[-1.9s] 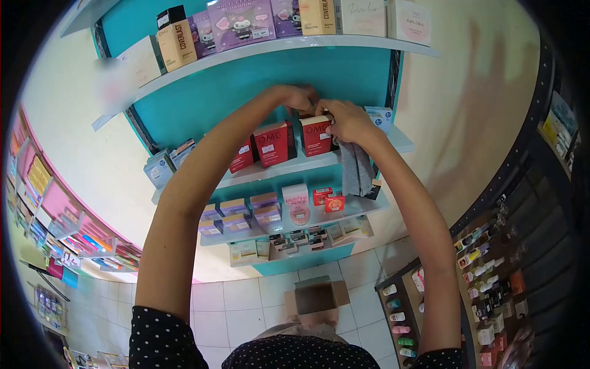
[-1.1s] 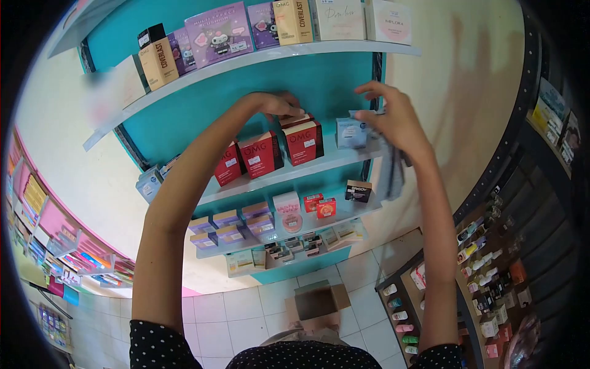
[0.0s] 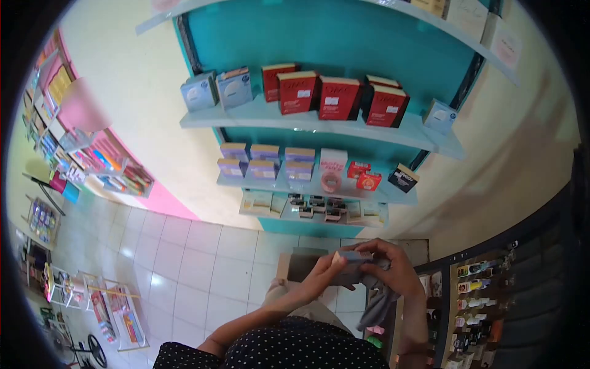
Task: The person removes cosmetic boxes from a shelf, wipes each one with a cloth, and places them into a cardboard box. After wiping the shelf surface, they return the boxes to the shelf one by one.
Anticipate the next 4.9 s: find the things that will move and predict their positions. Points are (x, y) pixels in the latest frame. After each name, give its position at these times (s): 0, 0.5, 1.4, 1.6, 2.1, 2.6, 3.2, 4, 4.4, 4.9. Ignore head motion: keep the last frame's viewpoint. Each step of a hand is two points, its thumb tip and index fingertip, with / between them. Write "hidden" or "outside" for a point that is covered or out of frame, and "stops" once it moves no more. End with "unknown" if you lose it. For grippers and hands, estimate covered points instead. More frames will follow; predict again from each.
gray cleaning cloth: (376, 297) (358, 263) (362, 288) (358, 285) (360, 294) (359, 295) (369, 306) (383, 299) stops
light blue Wardah box: (348, 265) (350, 260) (353, 253) (352, 254) (358, 260) (358, 262) (393, 264) (432, 124) stops
left hand: (342, 257)/(354, 247) (339, 245)/(361, 232) (342, 244)/(350, 236) (346, 253)/(365, 246) (352, 267)/(374, 254) (346, 266)/(374, 253) (399, 270)/(399, 245) (431, 122)/(430, 105) (437, 123)/(434, 105) (431, 107)/(431, 99)
right hand: (362, 268)/(361, 252) (349, 273)/(360, 255) (374, 284)/(385, 261) (359, 286)/(366, 266) (367, 285)/(373, 262) (353, 309)/(369, 273) (417, 269)/(394, 255) (416, 273)/(403, 260) stops

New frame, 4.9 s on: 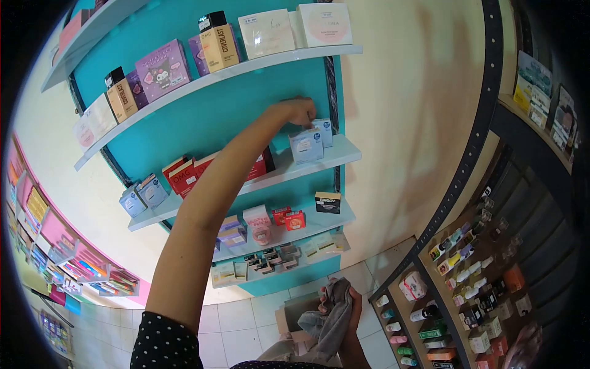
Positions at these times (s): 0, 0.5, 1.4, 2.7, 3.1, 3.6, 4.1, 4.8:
gray cleaning cloth: (330, 321) (347, 307) (328, 299) (348, 324) (347, 326) (346, 324) (330, 320) (245, 318)
light blue Wardah box: (322, 132) (319, 159) (312, 228) (312, 125) (312, 126) (308, 126) (308, 126) hidden
left hand: (307, 130)/(308, 122) (303, 169)/(297, 165) (295, 245)/(291, 228) (306, 128)/(303, 121) (302, 129)/(302, 121) (286, 117)/(294, 107) (173, 240)/(173, 224) (181, 257)/(173, 250)
right hand: (354, 288)/(333, 281) (370, 278)/(360, 267) (340, 281)/(346, 260) (365, 303)/(368, 290) (364, 304)/(367, 291) (363, 301)/(366, 289) (340, 291)/(339, 283) (245, 295)/(243, 290)

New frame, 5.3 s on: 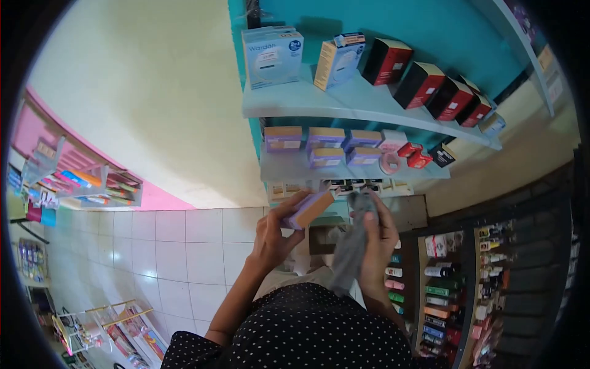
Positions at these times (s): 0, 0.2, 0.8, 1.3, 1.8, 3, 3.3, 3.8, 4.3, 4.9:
gray cleaning cloth: (351, 244) (308, 246) (308, 250) (331, 267) (264, 181) (277, 179) (291, 181) (280, 182) (283, 249) (299, 250)
small purple and tan box: (309, 209) (314, 219) (257, 193) (280, 153) (203, 212) (188, 237) (189, 237) (194, 236) (215, 212) (270, 214)
purple and tan box: (283, 138) (283, 138) (283, 138) (283, 138) (214, 194) (194, 218) (195, 217) (202, 216) (227, 193) (283, 198)
left hand: (305, 220)/(293, 205) (310, 234)/(293, 212) (258, 195)/(256, 181) (280, 157)/(279, 145) (192, 212)/(201, 200) (174, 241)/(182, 227) (175, 242)/(183, 229) (180, 238)/(187, 225) (212, 213)/(214, 203) (268, 222)/(269, 204)
right hand: (369, 213)/(369, 195) (309, 247)/(318, 221) (320, 216)/(316, 200) (346, 241)/(344, 228) (266, 158)/(275, 147) (284, 159)/(290, 143) (285, 176)/(290, 161) (283, 167)/(289, 152) (287, 220)/(287, 217) (295, 217)/(297, 198)

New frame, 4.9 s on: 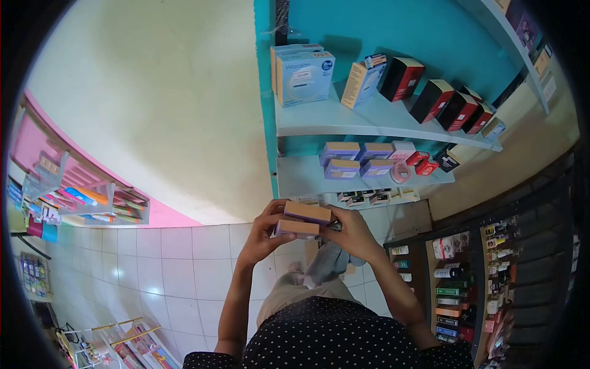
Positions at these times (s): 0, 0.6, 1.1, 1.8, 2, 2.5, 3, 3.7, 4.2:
gray cleaning cloth: (325, 262) (327, 240) (351, 268) (353, 269) (353, 267) (330, 241) (343, 246) (356, 254) (354, 254)
small purple and tan box: (298, 229) (288, 184) (293, 164) (289, 169) (284, 170) (306, 229) (298, 192) (302, 178) (302, 177)
purple and tan box: (308, 213) (292, 167) (298, 151) (298, 156) stops
left hand: (296, 237)/(295, 219) (288, 190)/(289, 176) (293, 170)/(293, 157) (290, 175)/(292, 162) (286, 179)/(287, 164) (309, 230)/(311, 213) (299, 199)/(295, 186) (300, 186)/(297, 170) (282, 165)/(279, 152)
right hand: (320, 231)/(319, 212) (322, 211)/(326, 193) (353, 243)/(354, 232) (356, 244)/(357, 234) (357, 244)/(358, 236) (329, 231)/(332, 207) (356, 229)/(359, 212) (370, 238)/(373, 222) (371, 237)/(374, 222)

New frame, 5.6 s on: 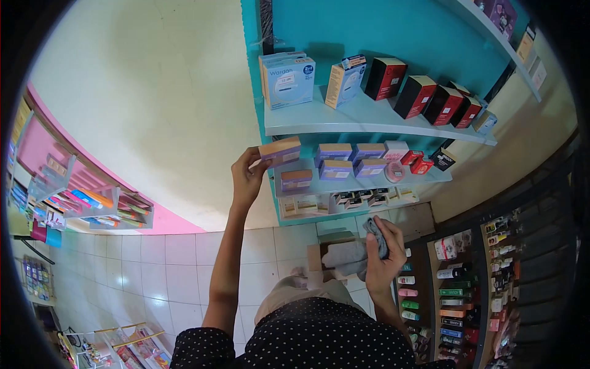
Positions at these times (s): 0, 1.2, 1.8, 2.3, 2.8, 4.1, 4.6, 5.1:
gray cleaning cloth: (354, 253) (350, 211) (348, 211) (368, 272) (352, 245) (341, 257) (340, 259) (364, 266)
purple and tan box: (280, 152) (297, 154) stops
small purple and tan box: (336, 169) (336, 169) (333, 169) (340, 233) (364, 229) (341, 229) (338, 227) (350, 227)
left hand: (268, 160)/(265, 151) (283, 189)/(277, 172) (288, 185)/(282, 171) (344, 247)/(342, 221) (355, 243)/(362, 222) (328, 226)/(353, 210) (326, 228)/(339, 208) (347, 238)/(341, 206)
right hand: (371, 236)/(377, 218) (343, 179)/(347, 159) (343, 174)/(344, 159) (349, 237)/(344, 225) (347, 251)/(354, 233) (350, 238)/(355, 218) (353, 241)/(353, 224) (356, 239)/(362, 227)

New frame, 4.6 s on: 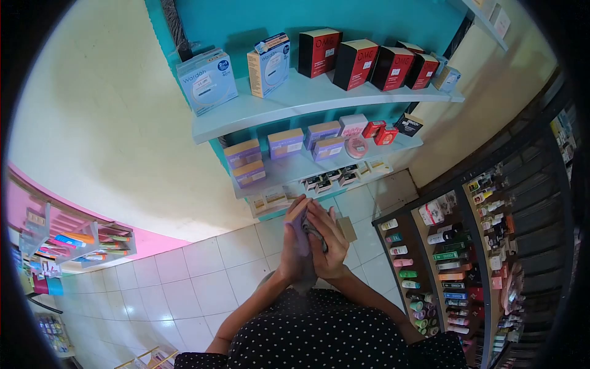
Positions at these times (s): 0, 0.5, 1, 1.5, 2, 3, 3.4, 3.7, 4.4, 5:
gray cleaning cloth: (304, 254) (333, 255) (344, 254) (349, 258) (350, 261) (292, 228) (303, 227) (339, 240) (362, 253) (385, 235)
small purple and tan box: (297, 220) (311, 217) (300, 159) (296, 159) stops
purple and tan box: (286, 143) (286, 143) (286, 143) (286, 143) (290, 139) (293, 193) (299, 196) (281, 133) (290, 137) (287, 139)
left hand: (282, 223)/(296, 198) (311, 228)/(295, 197) (296, 166)/(292, 155) (294, 161)/(290, 152) (286, 141)/(283, 128) (285, 219)/(275, 201) (291, 220)/(281, 200) (262, 135)/(262, 115) (279, 144)/(287, 129) (281, 143)/(287, 127)
right hand: (314, 232)/(311, 215) (320, 228)/(324, 214) (339, 223)/(340, 215) (346, 229)/(347, 223) (348, 229)/(349, 224) (305, 228)/(295, 208) (314, 227)/(303, 210) (349, 237)/(343, 220) (376, 246)/(375, 228) (396, 226)/(392, 210)

